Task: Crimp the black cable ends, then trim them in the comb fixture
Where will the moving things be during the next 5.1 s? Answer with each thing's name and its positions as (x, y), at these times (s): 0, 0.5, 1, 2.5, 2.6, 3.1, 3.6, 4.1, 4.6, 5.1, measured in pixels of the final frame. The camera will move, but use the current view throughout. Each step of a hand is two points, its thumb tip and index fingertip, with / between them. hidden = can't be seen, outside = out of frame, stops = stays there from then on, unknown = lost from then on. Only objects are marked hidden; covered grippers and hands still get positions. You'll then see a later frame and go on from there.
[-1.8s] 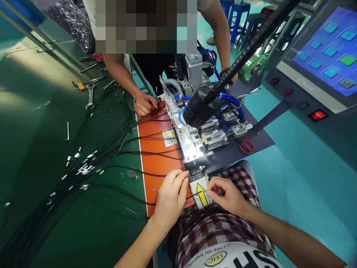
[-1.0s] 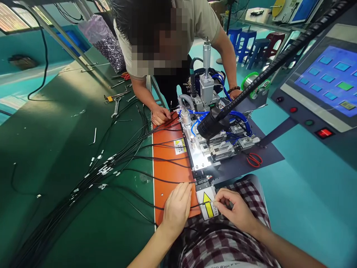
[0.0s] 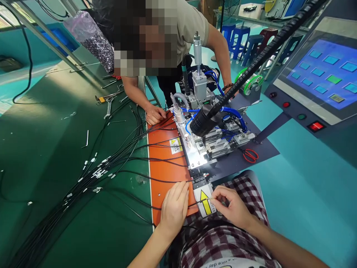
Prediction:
black cable: (131, 196) (135, 201) (148, 202) (144, 202) (144, 202) (146, 202) (146, 202) (149, 201) (148, 198) (149, 199)
left hand: (186, 195)/(190, 184) (207, 227)/(211, 213) (217, 202)/(215, 204) (208, 195)/(206, 198) stops
right hand: (213, 200)/(215, 205) (214, 216)/(216, 220) (218, 205)/(220, 209) (212, 198)/(211, 197) (213, 196)/(211, 195) (211, 196)/(211, 197) (212, 197)/(213, 201) (213, 199)/(213, 201) (212, 199)/(211, 198) (211, 195)/(210, 195)

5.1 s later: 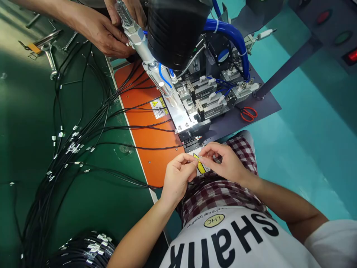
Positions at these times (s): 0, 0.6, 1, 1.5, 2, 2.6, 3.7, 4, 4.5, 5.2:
black cable: (118, 173) (118, 173) (119, 173) (117, 174) (118, 182) (110, 193) (106, 197) (111, 193) (116, 192) (119, 190)
thin black cable with white connector: hidden hidden hidden hidden hidden hidden (106, 210) (113, 207) (118, 204) (118, 209)
left hand: (198, 160)/(195, 163) (197, 159)/(194, 163) (198, 161)/(195, 162) (198, 163)/(196, 164) (205, 165)/(202, 169) (193, 215)/(200, 204) (197, 202)/(201, 193) (202, 207)/(210, 201) (202, 189)/(207, 183) (206, 184)/(207, 182)
right hand: (202, 160)/(201, 159) (199, 158)/(202, 162) (201, 158)/(203, 162) (203, 159)/(205, 163) (208, 163)/(209, 166) (224, 167)/(223, 164) (205, 197)/(204, 196) (211, 202)/(210, 204) (217, 178)/(214, 177) (210, 186)/(212, 179)

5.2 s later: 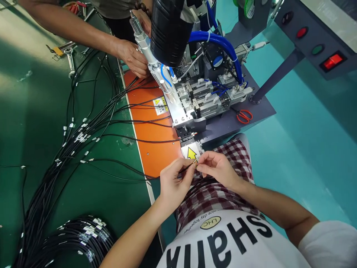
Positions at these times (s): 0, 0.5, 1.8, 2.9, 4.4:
black cable: (118, 162) (120, 161) (115, 157) (115, 155) (115, 154)
left hand: (195, 169)/(195, 167) (193, 163)/(195, 162) (188, 149)/(186, 151) (185, 151)/(184, 149) (187, 153)/(186, 154)
right hand: (198, 169)/(200, 165) (198, 164)/(200, 166) (192, 153)/(193, 157) (191, 153)/(192, 156) (191, 152)/(190, 153)

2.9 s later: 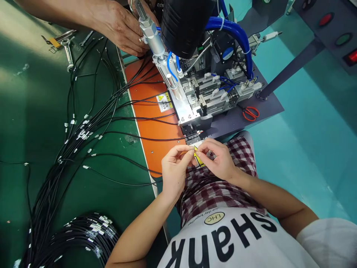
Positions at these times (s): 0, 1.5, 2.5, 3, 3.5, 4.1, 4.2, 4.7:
thin black cable with white connector: (122, 183) (122, 180) (126, 175) (121, 177) (119, 178) (121, 176) stops
left hand: (194, 152)/(192, 150) (195, 153)/(194, 154) (197, 153)/(196, 154) stops

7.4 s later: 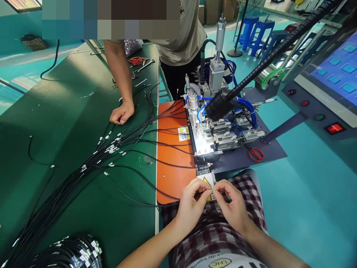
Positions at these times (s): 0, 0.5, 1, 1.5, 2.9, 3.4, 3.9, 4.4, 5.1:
black cable: (136, 170) (137, 170) (141, 172) (143, 171) (137, 177) (140, 179) stops
thin black cable with white connector: (133, 199) (134, 198) (138, 197) (139, 196) hidden (141, 198) stops
U-shaped bundle of black cables: (70, 249) (70, 249) (70, 249) (70, 249) (70, 249) (70, 249) outside (68, 255) (68, 255)
left hand: (211, 190)/(211, 194) (211, 192)/(213, 196) (214, 189)/(211, 190) (215, 190)/(212, 191) (189, 187)/(199, 175) outside outside (128, 242)/(137, 216) (182, 179)/(187, 166)
right hand: (216, 191)/(215, 194) (215, 192)/(214, 194) (216, 189)/(216, 191) (217, 186)/(216, 190) (213, 172)/(213, 174) unknown

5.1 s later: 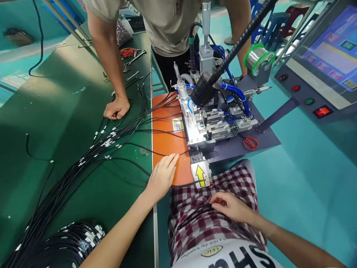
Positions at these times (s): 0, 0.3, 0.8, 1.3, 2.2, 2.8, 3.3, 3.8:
black cable: (134, 163) (134, 163) (135, 161) (138, 159) (139, 158) (140, 158) (138, 157) (138, 155)
thin black cable with white connector: (133, 177) (133, 175) (133, 172) (137, 166) (139, 166) (140, 166) (139, 159) (139, 156)
left hand: (175, 166)/(180, 154) (174, 162)/(178, 154) (175, 177)/(175, 177) (201, 166)/(203, 165) (198, 164)/(200, 163) (198, 163)/(199, 163) (193, 154)/(197, 151) (191, 153)/(195, 149)
right hand: (213, 204)/(211, 205) (220, 196)/(218, 196) (219, 170)/(216, 168) (206, 165)/(204, 161) (206, 156)/(205, 160) (205, 157)/(205, 161) (206, 148)/(206, 152) (204, 147)/(205, 150)

